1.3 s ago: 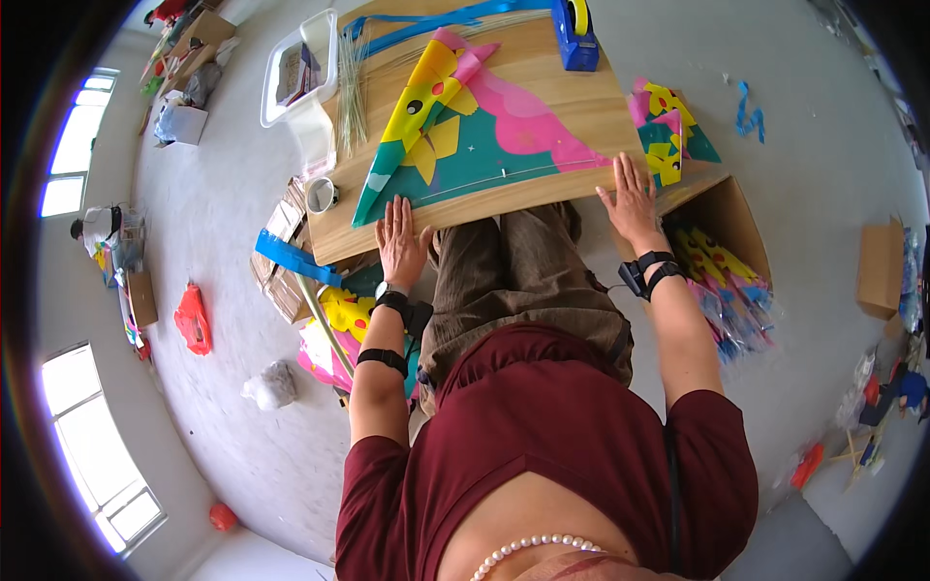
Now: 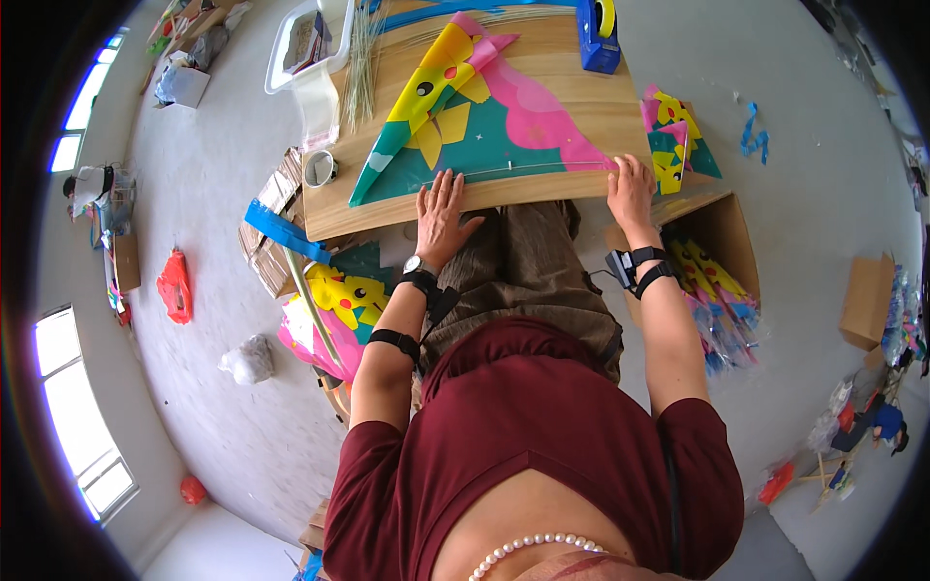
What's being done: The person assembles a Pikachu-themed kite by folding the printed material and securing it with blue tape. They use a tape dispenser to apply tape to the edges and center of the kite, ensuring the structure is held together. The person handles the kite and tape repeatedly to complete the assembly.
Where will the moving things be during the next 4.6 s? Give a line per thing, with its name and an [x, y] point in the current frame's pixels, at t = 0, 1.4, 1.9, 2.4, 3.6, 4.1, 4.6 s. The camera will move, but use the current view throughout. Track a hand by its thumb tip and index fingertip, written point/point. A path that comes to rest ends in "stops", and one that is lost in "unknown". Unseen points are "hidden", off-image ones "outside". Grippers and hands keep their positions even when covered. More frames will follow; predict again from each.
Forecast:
left hand: [477, 217]/[459, 176] [443, 190]/[441, 187] [441, 192]/[438, 186] [443, 214]/[451, 193] [570, 199]/[569, 189] [579, 195]/[581, 184] [577, 205]/[572, 193]
right hand: [611, 175]/[619, 157] [629, 207]/[641, 190] [621, 197]/[627, 182] [624, 184]/[612, 186] [590, 201]/[581, 202] stops

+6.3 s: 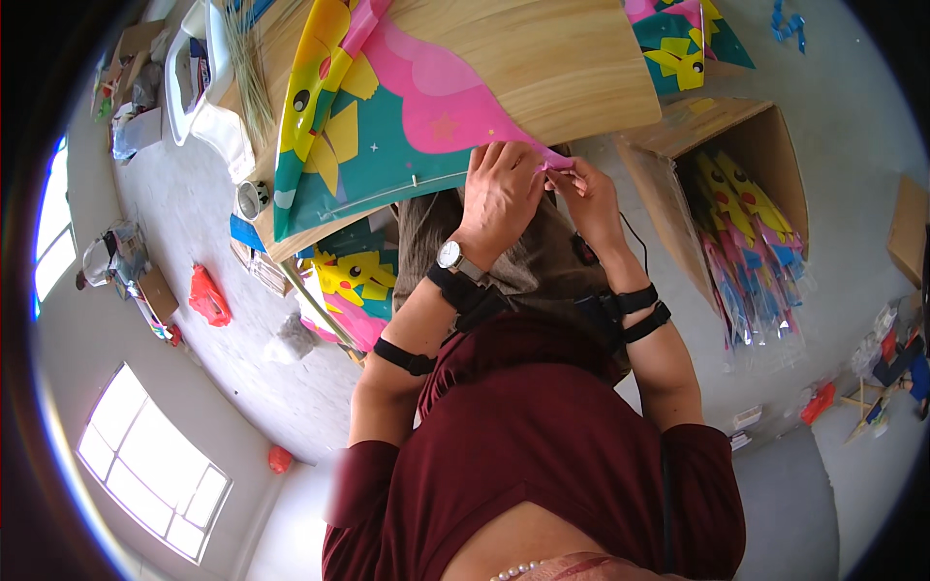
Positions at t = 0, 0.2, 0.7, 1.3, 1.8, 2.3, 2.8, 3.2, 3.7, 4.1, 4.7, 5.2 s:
left hand: [538, 173]/[540, 158] [539, 169]/[541, 159] [544, 162]/[544, 154] [539, 153]/[538, 145] [540, 157]/[543, 151] [540, 149]/[540, 142] [539, 162]/[535, 149] [548, 161]/[543, 150] [550, 157]/[547, 148] [548, 155]/[545, 149] [534, 147]/[529, 144] [550, 150]/[541, 140]
right hand: [550, 172]/[547, 170] [552, 170]/[549, 166] [554, 162]/[552, 157] [553, 160]/[553, 156] [556, 158]/[553, 152] [554, 159]/[550, 156] [561, 151]/[552, 153] [557, 156]/[549, 157] [559, 159]/[551, 154] stops

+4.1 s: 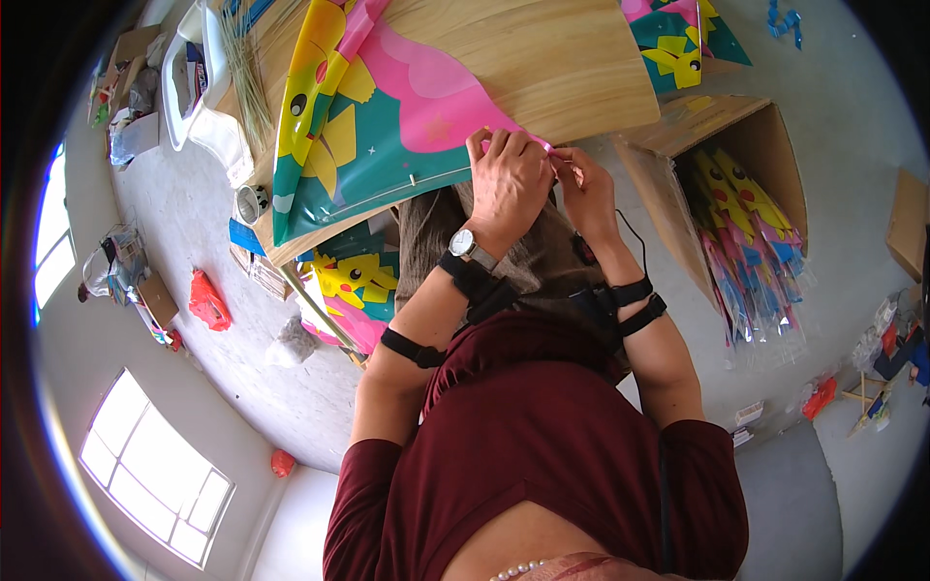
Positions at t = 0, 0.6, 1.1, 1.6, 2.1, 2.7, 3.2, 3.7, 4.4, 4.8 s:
left hand: [545, 160]/[542, 155] [531, 153]/[526, 150] [547, 155]/[537, 145] [535, 136]/[528, 129] [542, 140]/[535, 133] [532, 137]/[524, 134] [527, 137]/[520, 132] [490, 149]/[488, 127] [469, 163]/[449, 120] [472, 162]/[452, 118]
right hand: [554, 160]/[548, 154] [555, 159]/[550, 156] [557, 159]/[551, 155] [552, 136]/[550, 136] [562, 135]/[573, 137] [563, 136]/[571, 139] [562, 134]/[571, 136] [571, 126]/[580, 131] [593, 106]/[604, 105] [524, 149]/[528, 103]

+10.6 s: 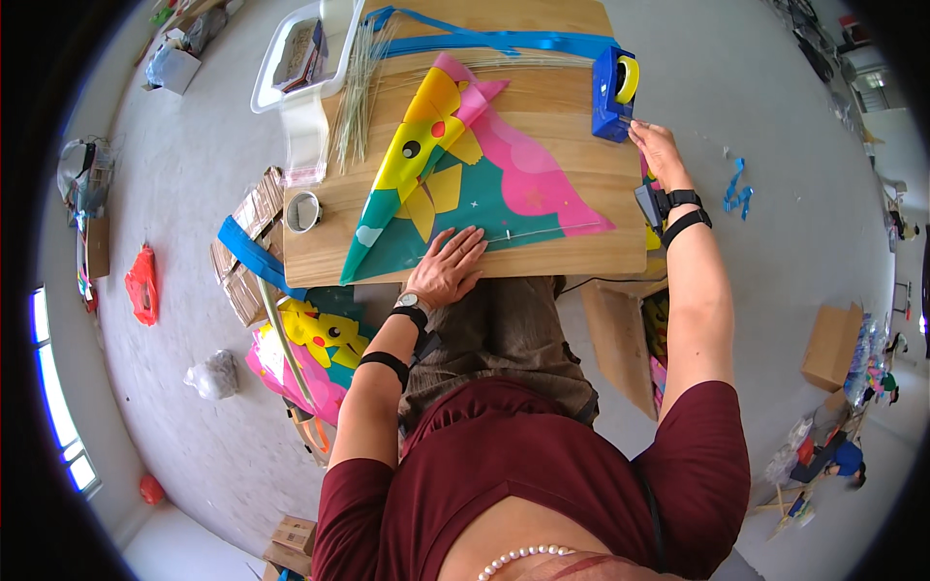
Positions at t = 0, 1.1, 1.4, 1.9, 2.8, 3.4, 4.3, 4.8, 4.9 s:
piece of clear tape: hidden [535, 224] [519, 236] [514, 236] [512, 239] [512, 240] hidden hidden hidden
left hand: [477, 274]/[485, 240] [473, 269]/[480, 240] [484, 276]/[494, 255] [495, 279]/[504, 260] [504, 279]/[512, 246] [505, 279]/[511, 248] [505, 271]/[513, 242] [502, 264]/[508, 238] [501, 264]/[506, 237]
right hand: [631, 121]/[629, 121] [548, 211]/[536, 226] [528, 225]/[517, 241] [524, 225]/[513, 239] [523, 226]/[514, 239] [510, 236]/[532, 211] [563, 179]/[574, 172] [628, 125]/[636, 124] [629, 121]/[637, 121]

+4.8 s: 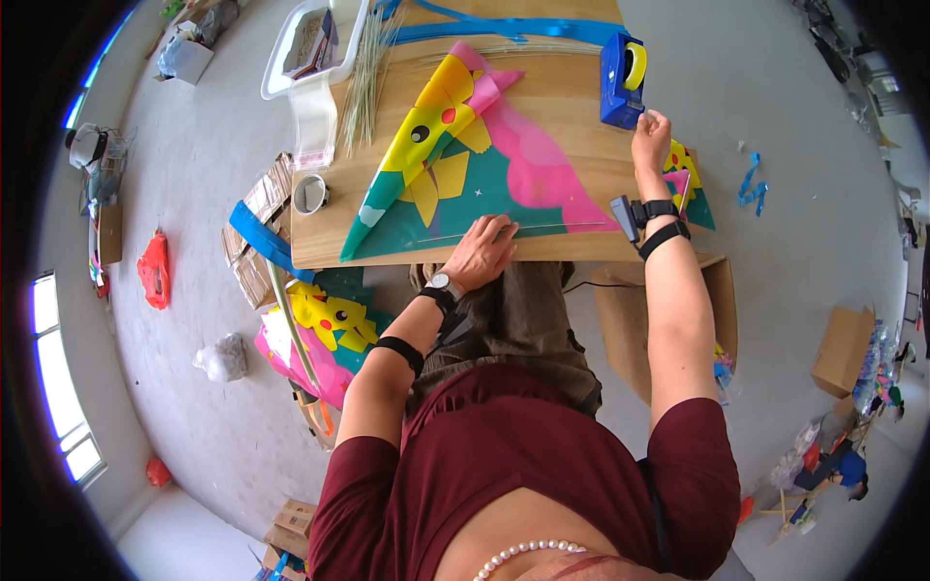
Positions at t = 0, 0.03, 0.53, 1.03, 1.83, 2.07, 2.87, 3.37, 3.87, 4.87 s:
left hand: [510, 249]/[516, 224] [509, 249]/[514, 223] [501, 236]/[497, 202] [501, 236]/[497, 202] [499, 236]/[496, 203] [503, 229]/[499, 195] [490, 259]/[496, 236] stops
right hand: [640, 113]/[649, 113] [642, 110]/[650, 109] [640, 102]/[640, 106] [641, 105]/[641, 109] [633, 115]/[630, 127] [622, 139]/[622, 149] [534, 211]/[520, 223] [527, 212]/[513, 226] stops

